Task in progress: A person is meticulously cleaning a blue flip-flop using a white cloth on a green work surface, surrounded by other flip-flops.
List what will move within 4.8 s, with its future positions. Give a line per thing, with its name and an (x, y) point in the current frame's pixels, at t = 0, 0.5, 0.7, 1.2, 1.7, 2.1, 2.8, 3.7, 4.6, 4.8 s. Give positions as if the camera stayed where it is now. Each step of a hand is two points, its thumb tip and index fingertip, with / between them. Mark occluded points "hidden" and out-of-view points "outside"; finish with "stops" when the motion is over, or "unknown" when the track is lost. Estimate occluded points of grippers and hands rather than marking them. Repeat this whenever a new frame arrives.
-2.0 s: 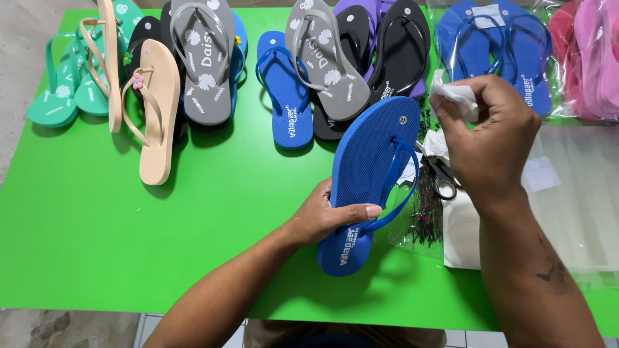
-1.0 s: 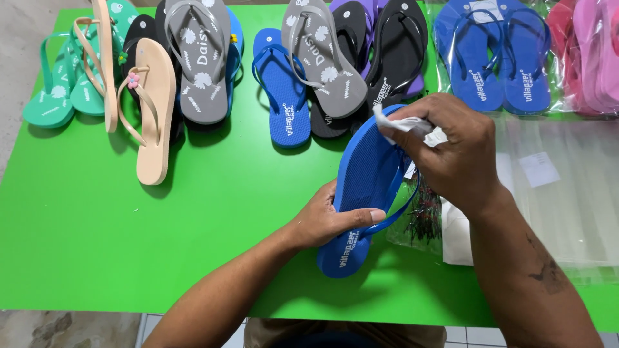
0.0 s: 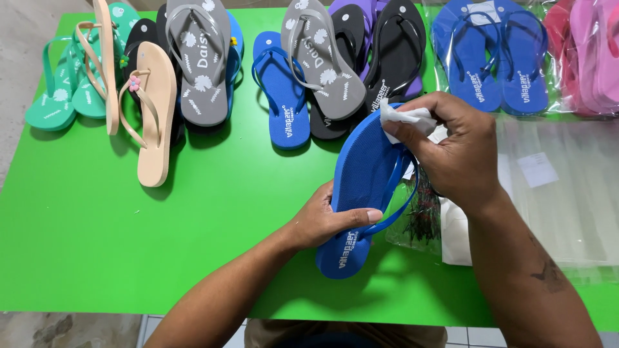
blue flip-flop: (364, 189) (361, 182) (351, 175) (342, 167) (323, 154) (326, 160) (372, 157) (320, 233) (290, 231) (290, 231)
blue flip-flop: (282, 91) (282, 91) (282, 91) (282, 91) (282, 91) (282, 91) (282, 91) (282, 91) (272, 91) (254, 86)
crumpled white cloth: (407, 121) (461, 91) (444, 101) (445, 100) (460, 110) (386, 197) (416, 184) (365, 228) (360, 230) (359, 232)
gray Daisy flip-flop: (323, 58) (323, 58) (323, 58) (323, 58) (323, 58) (323, 58) (323, 58) (323, 58) (311, 79) (294, 94)
left hand: (379, 215)/(373, 204) (368, 207)/(373, 188) (331, 167)/(366, 171) (304, 150)/(364, 158) (283, 140)/(342, 138) (328, 161)/(330, 138) (347, 173)/(332, 129) (274, 120)/(256, 110) (281, 128)/(242, 94) (271, 137)/(246, 90)
right hand: (388, 125)/(399, 117) (433, 89)/(452, 93) (419, 104)/(436, 101) (430, 90)/(448, 96) (449, 83)/(459, 91) (354, 204)/(368, 201) (387, 173)/(399, 162) (342, 219)/(346, 228) (336, 227)/(356, 237) (334, 230)/(348, 239)

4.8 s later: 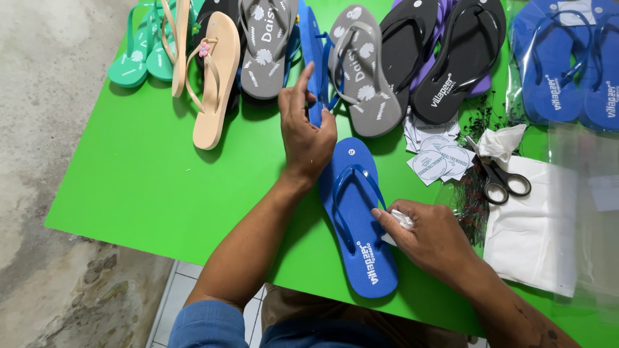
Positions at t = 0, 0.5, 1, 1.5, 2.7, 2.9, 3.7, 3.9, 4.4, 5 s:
blue flip-flop: (315, 64) (299, 48) (444, 111) (387, 135) (399, 155) (398, 155) (379, 139) (368, 134) (348, 127) (381, 148)
crumpled white cloth: (399, 223) (382, 231) (439, 200) (414, 212) (482, 93) (452, 108) (436, 138) (428, 143) (410, 152) (425, 141)
gray Daisy flip-flop: (364, 71) (354, 61) stops
left hand: (325, 116)/(311, 65) (315, 112)/(335, 84) (402, 169)/(368, 106) (357, 127)/(406, 126) (395, 168)/(433, 160) (396, 167)/(432, 161) (363, 142)/(413, 136) (354, 138)/(405, 127) (368, 162)/(368, 116) (392, 177)/(393, 134)
right hand: (374, 217)/(385, 229) (366, 216)/(363, 217) (426, 170)/(419, 172) (409, 176)/(402, 180) (482, 91)/(477, 83) (445, 114)/(433, 104) (434, 141)/(418, 120) (427, 150)/(412, 125) (387, 160)/(402, 157) (417, 135)/(426, 129)

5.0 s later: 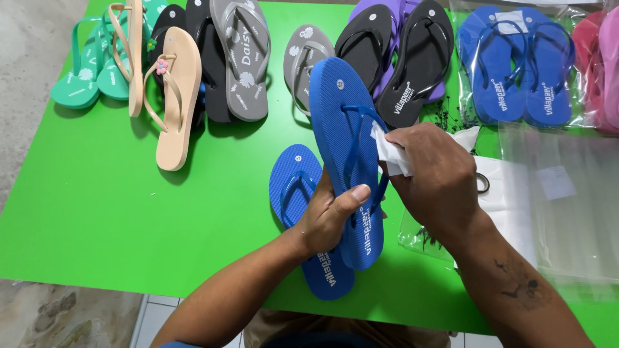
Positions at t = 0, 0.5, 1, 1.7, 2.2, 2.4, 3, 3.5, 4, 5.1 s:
blue flip-flop: (350, 160) (366, 161) (358, 156) (343, 152) (364, 164) (369, 165) (365, 175) (373, 157) (385, 185) (390, 189)
crumpled white cloth: (391, 152) (441, 111) (401, 140) (379, 160) (426, 115) (415, 121) (370, 165) (478, 97) (444, 114) (444, 110)
left hand: (364, 189)/(360, 146) (364, 191)/(382, 160) (334, 160)/(379, 170) (316, 150)/(345, 165) (348, 157)/(392, 169) (368, 171)/(381, 166) (345, 160)/(382, 170) (329, 124)/(403, 133) (410, 204)/(412, 192) (415, 214)/(413, 206)
right hand: (383, 147)/(391, 140) (422, 108)/(426, 104) (404, 145)/(383, 132) (380, 166)/(368, 167) (418, 112)/(421, 103) (407, 119)/(405, 105) (376, 159)/(356, 144) (459, 90)/(474, 87) (417, 117)/(430, 107) (420, 107)/(439, 104)

